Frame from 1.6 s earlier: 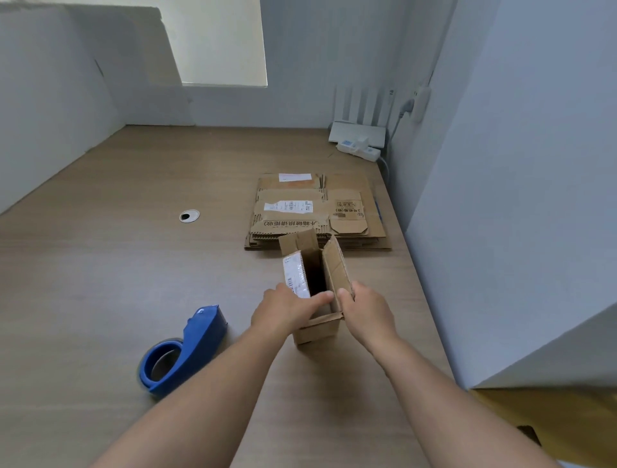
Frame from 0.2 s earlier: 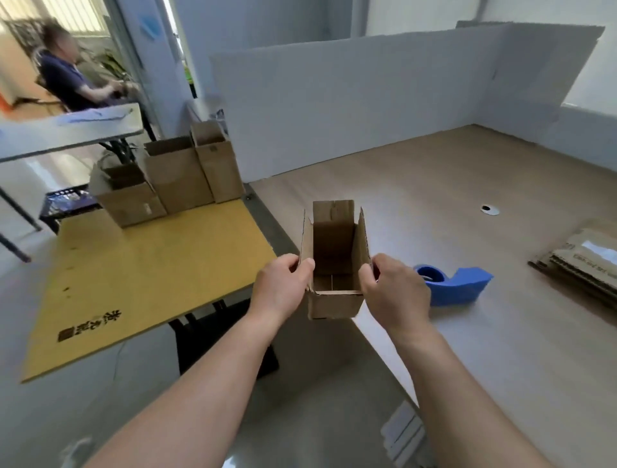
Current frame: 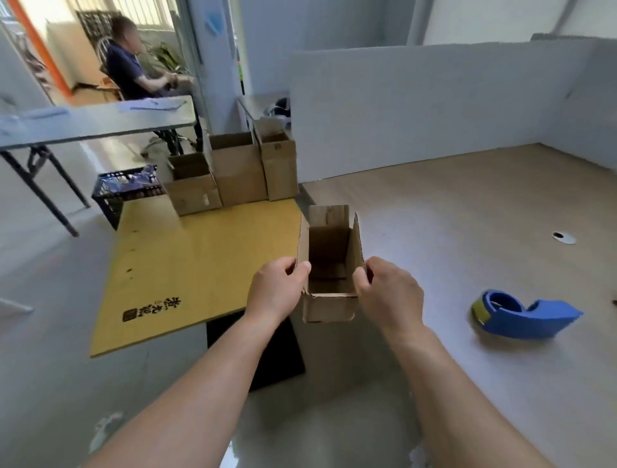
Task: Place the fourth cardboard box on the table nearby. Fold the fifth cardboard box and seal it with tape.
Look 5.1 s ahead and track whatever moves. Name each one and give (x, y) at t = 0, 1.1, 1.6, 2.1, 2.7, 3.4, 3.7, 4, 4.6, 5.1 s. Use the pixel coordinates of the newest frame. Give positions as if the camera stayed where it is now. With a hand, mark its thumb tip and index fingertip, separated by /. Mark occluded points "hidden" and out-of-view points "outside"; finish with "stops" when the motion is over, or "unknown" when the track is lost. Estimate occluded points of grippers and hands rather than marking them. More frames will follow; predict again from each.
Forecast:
small narrow cardboard box: (330, 265) (113, 201) (114, 174) (126, 169) (117, 173) hidden hidden hidden hidden hidden
left hand: (305, 259)/(299, 284) (95, 210)/(91, 224) (106, 180)/(106, 194) (130, 171)/(125, 177) (147, 213)/(146, 208) (342, 316)/(340, 301) (442, 346)/(440, 329) (539, 333)/(537, 320) outside outside
right hand: (365, 264)/(367, 278) (138, 202)/(147, 202) (141, 179)/(147, 174) (145, 170)/(157, 156) (183, 207)/(190, 209) (384, 340)/(391, 334) (493, 389)/(497, 383) outside outside outside

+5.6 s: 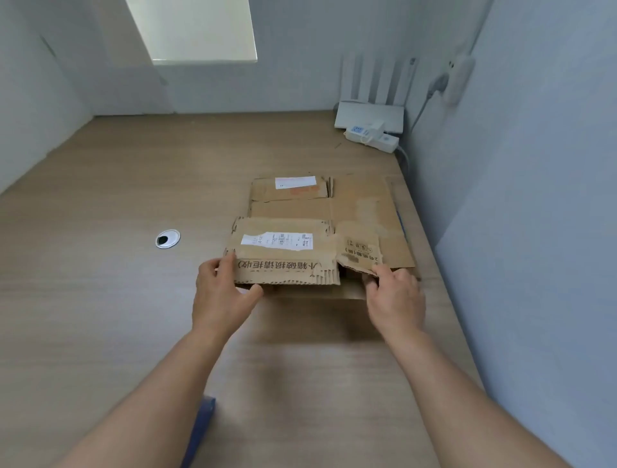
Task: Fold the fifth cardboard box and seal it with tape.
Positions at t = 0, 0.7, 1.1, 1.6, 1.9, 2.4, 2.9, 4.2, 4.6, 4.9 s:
cardboard box with black Chinese print and white label: (304, 251) (296, 417) (321, 463) (310, 418) (310, 397) (312, 384) (313, 382) (304, 403) (311, 409) (313, 404)
left hand: (255, 283)/(235, 248) (220, 346)/(218, 337) outside/(240, 453) (261, 407)/(264, 409) (273, 428)/(269, 403) (253, 391)/(217, 326) (277, 409)/(259, 352) (267, 440)/(251, 371) (280, 459)/(262, 390) (283, 445)/(258, 385)
right hand: (369, 275)/(376, 263) (407, 417)/(413, 410) (425, 421)/(435, 396) (356, 449)/(363, 369) (361, 408)/(372, 352) (370, 384)/(409, 321) (359, 395)/(371, 330) (347, 436)/(371, 365) (355, 447)/(378, 376) (355, 430)/(378, 374)

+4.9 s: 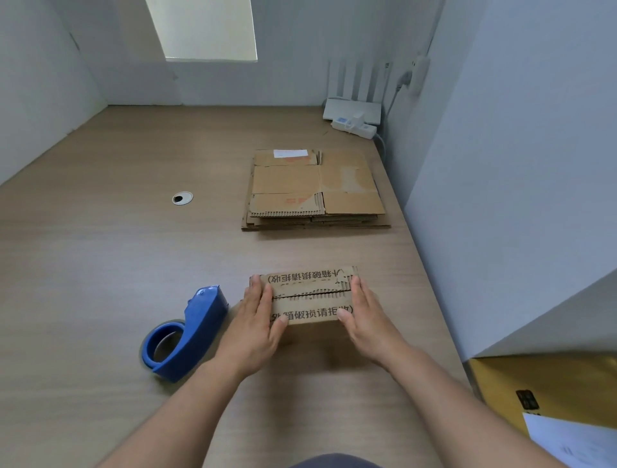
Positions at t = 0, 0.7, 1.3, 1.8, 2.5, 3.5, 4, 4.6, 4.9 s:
cardboard box with black Chinese print and white label: (306, 297) (302, 304) (303, 304) (306, 311) (306, 311) (306, 311) (306, 311) (307, 311) (303, 306)
blue tape dispenser: (185, 334) (192, 321) (201, 299) (281, 291) (285, 291) (272, 292) (270, 294) (270, 293) (214, 297)
left hand: (285, 310)/(266, 276) (209, 327)/(178, 313) (214, 302)/(196, 314) (288, 306)/(271, 277) (295, 303)/(272, 288) (284, 294)/(259, 284) (283, 297)/(255, 287) (285, 298)/(259, 287) (235, 292)/(208, 291)
right hand: (336, 306)/(354, 273) (315, 294)/(317, 299) (316, 311)/(317, 305) (339, 298)/(330, 268) (324, 275)/(320, 277) (371, 285)/(370, 287) (380, 292)/(377, 293) (351, 275)/(352, 301) (353, 276)/(356, 303)

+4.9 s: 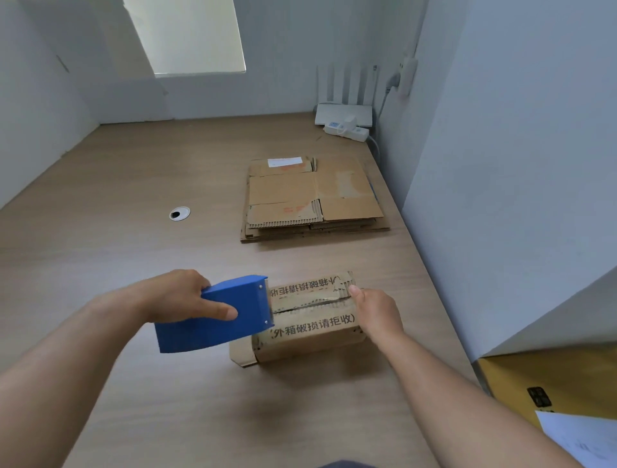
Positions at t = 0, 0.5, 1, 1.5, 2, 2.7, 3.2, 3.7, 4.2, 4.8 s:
cardboard box with black Chinese print and white label: (307, 317) (308, 316) (309, 317) (307, 314) (304, 311) (304, 307) (304, 312) (326, 322) (320, 315) (313, 309)
blue tape dispenser: (217, 316) (183, 327) (174, 299) (149, 346) stops
left hand: (237, 309)/(210, 310) (207, 317)/(179, 322) (180, 298)/(158, 298) (218, 320)/(187, 302) (286, 296)/(255, 321) (255, 300)/(257, 308) (246, 304)/(238, 311) (330, 368)/(298, 316) (325, 352)/(291, 298) (304, 346)/(281, 301)
right hand: (354, 283)/(360, 311) (354, 283)/(356, 307) (354, 283)/(357, 305) (352, 282)/(359, 308) (321, 288)/(360, 289) (348, 286)/(347, 307) (346, 263)/(345, 273) (327, 286)/(354, 297) (321, 345)/(327, 311) (329, 343)/(341, 307)

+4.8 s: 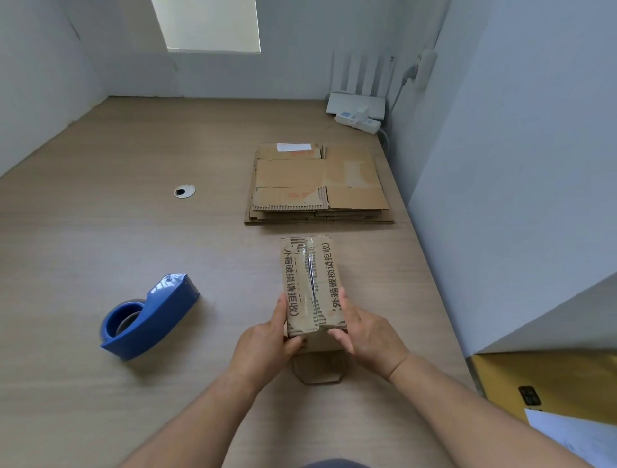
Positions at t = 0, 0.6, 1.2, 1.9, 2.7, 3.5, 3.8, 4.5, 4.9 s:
blue tape dispenser: (149, 317) (154, 307) (228, 296) (279, 320) (202, 333) (236, 340) (260, 341) (251, 353) (262, 342)
left hand: (303, 328)/(282, 282) (175, 315)/(142, 315) (224, 318)/(221, 304) (271, 343)/(271, 322) (212, 340)/(199, 337) (256, 335)/(239, 337) (283, 338)/(259, 336) (277, 341)/(250, 349) (290, 323)/(261, 321)
right hand: (328, 327)/(341, 294) (301, 282)/(301, 277) (275, 282)/(279, 260) (323, 290)/(322, 292) (354, 311)/(354, 322) (349, 317)/(347, 332) (374, 300)/(371, 315) (350, 292)/(357, 300) (350, 291)/(357, 297)

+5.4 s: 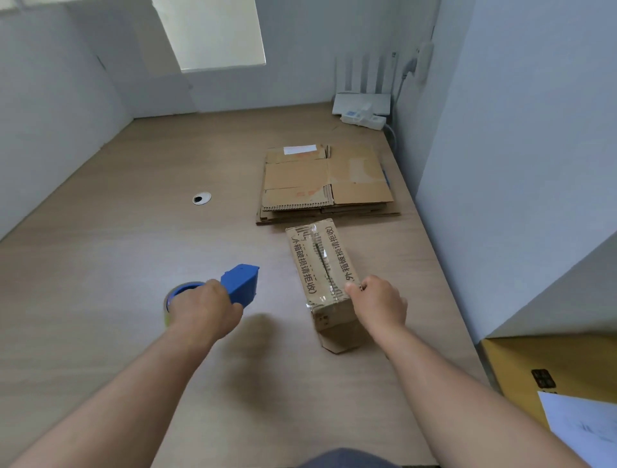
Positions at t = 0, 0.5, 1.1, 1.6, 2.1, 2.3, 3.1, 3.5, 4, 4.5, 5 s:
cardboard box with black Chinese print and white label: (322, 274) (313, 279) (311, 279) (312, 278) (317, 273) (310, 275) (306, 263) (307, 265) (316, 274) (341, 283) (313, 271)
blue tape dispenser: (217, 292) (212, 318) stops
left hand: (227, 296)/(213, 294) (255, 299)/(231, 280) (298, 295)/(301, 297) (295, 313)/(297, 301) (291, 304)/(293, 287) (287, 314)/(293, 295) (295, 296)/(288, 265) (294, 299)/(292, 270) (280, 288)/(269, 252) (321, 297)/(294, 265) (314, 297)/(300, 283)
right hand: (350, 280)/(361, 287) (337, 286)/(351, 299) (335, 291)/(351, 306) (346, 310)/(353, 316) (340, 312)/(353, 318) (345, 309)/(354, 319) (342, 295)/(332, 275) (326, 299)/(332, 286) (333, 299)/(353, 250) (388, 272)/(400, 267) (327, 283)/(327, 261)

